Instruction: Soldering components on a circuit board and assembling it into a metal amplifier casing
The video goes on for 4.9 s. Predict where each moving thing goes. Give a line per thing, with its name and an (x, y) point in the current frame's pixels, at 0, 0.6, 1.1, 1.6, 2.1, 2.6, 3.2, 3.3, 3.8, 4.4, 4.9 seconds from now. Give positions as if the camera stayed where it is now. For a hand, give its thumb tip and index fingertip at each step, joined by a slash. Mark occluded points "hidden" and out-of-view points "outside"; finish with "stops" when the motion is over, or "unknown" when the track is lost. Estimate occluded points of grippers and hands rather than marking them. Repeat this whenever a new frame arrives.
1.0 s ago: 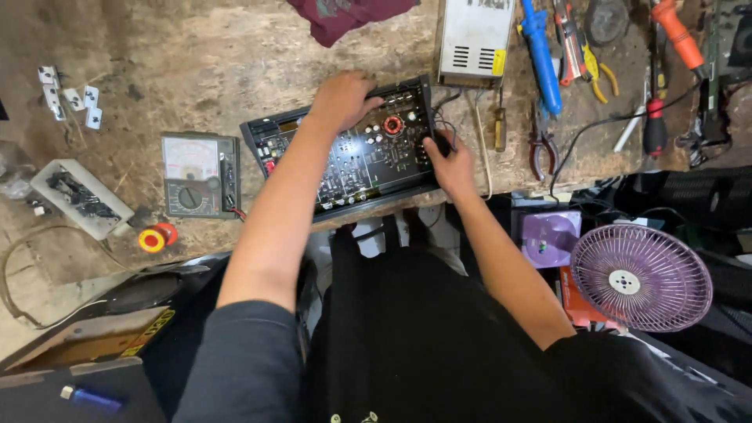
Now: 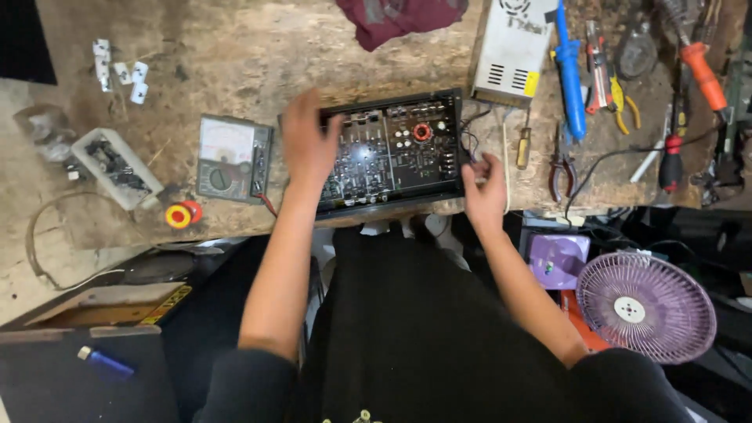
black metal amplifier casing with circuit board: (376, 155) (373, 153) (369, 154) (370, 156) (370, 152) (368, 156) (404, 130) (406, 131) (388, 144) (376, 150) (378, 154)
left hand: (345, 121)/(324, 94) (296, 154)/(293, 155) (309, 166)/(288, 155) (320, 170)/(289, 160) (308, 215)/(293, 212) (301, 229)/(279, 222) (314, 243)/(285, 225) (315, 242)/(286, 224) (320, 243)/(282, 214) (301, 206)/(299, 211) (358, 167)/(340, 142)
right hand: (466, 167)/(485, 155) (408, 138)/(407, 119) (391, 185)/(390, 166) (378, 201)/(380, 165) (460, 177)/(463, 181) (457, 176)/(457, 185) (499, 167)/(495, 174) (499, 168)/(494, 176) (459, 176)/(455, 182) (461, 172)/(465, 181) (420, 181)/(416, 173)

